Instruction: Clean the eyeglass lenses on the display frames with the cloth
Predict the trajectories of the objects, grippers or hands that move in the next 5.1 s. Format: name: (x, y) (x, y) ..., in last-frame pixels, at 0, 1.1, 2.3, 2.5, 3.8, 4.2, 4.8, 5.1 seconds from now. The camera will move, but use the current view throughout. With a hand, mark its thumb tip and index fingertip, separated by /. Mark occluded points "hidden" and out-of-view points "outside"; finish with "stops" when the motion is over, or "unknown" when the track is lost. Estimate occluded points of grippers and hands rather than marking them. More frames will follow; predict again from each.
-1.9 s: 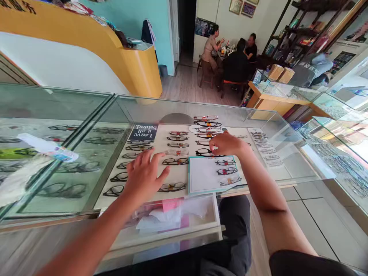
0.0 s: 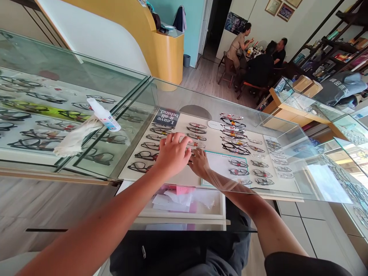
bunch of black eyeglasses with orange tags: hidden (177, 195) (199, 133) (203, 137) stops
bunch of pale pink and thin-rimmed eyeglasses: (196, 141) (196, 141) (196, 141) hidden hidden hidden hidden (173, 149)
left hand: (187, 147)/(190, 144) (189, 141)/(189, 138) (169, 130)/(171, 130) (170, 132)/(172, 132) (175, 135)/(175, 137) (174, 136)/(174, 139) (174, 134)/(173, 138) (173, 132)/(173, 135)
right hand: (189, 161)/(189, 159) (183, 198)/(184, 195) (203, 137)/(201, 136) (194, 151)/(191, 146) (195, 143)/(194, 139) (195, 143)/(192, 139) unknown

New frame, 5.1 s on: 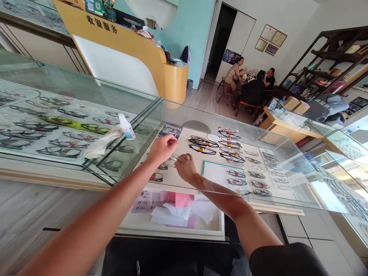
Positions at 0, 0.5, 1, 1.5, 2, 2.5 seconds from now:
bunch of pale pink and thin-rimmed eyeglasses: (174, 160) (171, 207) (169, 220) (204, 128) (201, 132) (201, 131)
left hand: (176, 143)/(176, 146) (177, 141)/(176, 145) (176, 141)/(176, 144) (172, 149)/(172, 150) stops
right hand: (175, 165)/(175, 166) (174, 211)/(177, 211) (178, 229)/(182, 227) (209, 133)/(207, 135) (205, 134)/(204, 135) (203, 134)/(205, 134)

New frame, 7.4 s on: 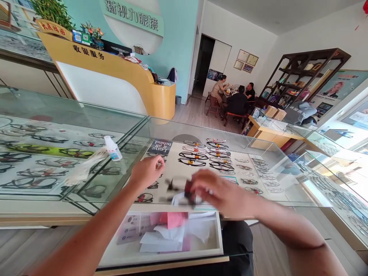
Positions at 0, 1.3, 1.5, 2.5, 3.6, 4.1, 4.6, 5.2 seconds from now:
bunch of dark eyeglasses with red tags: (181, 192) (193, 140) stops
bunch of thick black eyeglasses: (147, 192) (147, 192) (147, 192) (147, 192) hidden hidden (137, 196) (158, 237)
right hand: (197, 187)/(190, 197) (193, 140)/(195, 135) (193, 139)/(195, 134) (164, 230)/(162, 229) (129, 199)/(125, 198) unknown

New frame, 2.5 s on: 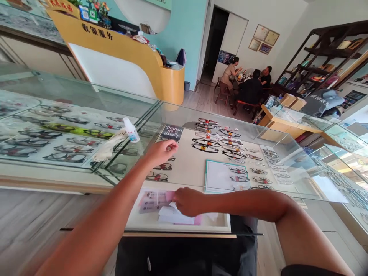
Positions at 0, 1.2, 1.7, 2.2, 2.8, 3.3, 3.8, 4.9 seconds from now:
bunch of thick black eyeglasses: (159, 172) hidden hidden (154, 175) (176, 211) (171, 136) (169, 137) (176, 138)
left hand: (177, 149)/(177, 150) (175, 146)/(175, 149) (174, 145)/(175, 148) (174, 145)/(173, 148) (176, 145)/(175, 148) (146, 126)/(147, 140) (151, 127)/(153, 140) (161, 137)/(158, 137)
right hand: (178, 206)/(176, 205) (147, 176)/(143, 176) unknown

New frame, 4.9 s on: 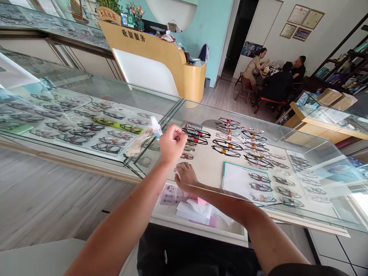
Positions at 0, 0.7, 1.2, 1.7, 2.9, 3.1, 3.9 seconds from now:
bunch of thin-rimmed eyeglasses: (187, 155) hidden hidden (174, 177) (197, 120) (193, 123) (193, 124)
right hand: (176, 174)/(173, 172) (181, 154)/(182, 153) (180, 158)/(179, 159) (178, 177)/(178, 178) (202, 119)/(204, 122) (198, 123)/(199, 125) (198, 124)/(199, 126)

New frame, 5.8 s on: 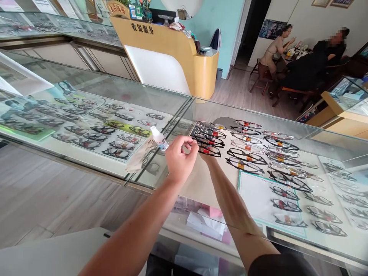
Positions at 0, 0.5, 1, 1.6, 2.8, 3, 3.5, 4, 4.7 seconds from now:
bunch of dark-rimmed eyeglasses: hidden hidden hidden (200, 215) (214, 113) (213, 117) stops
left hand: (193, 142)/(192, 145) (193, 142)/(194, 145) (195, 142)/(195, 145) (196, 140)/(196, 144) (195, 140)/(194, 144) (194, 140)/(193, 144) (194, 139)/(193, 143) (208, 144)/(204, 146) (233, 266)/(255, 263)

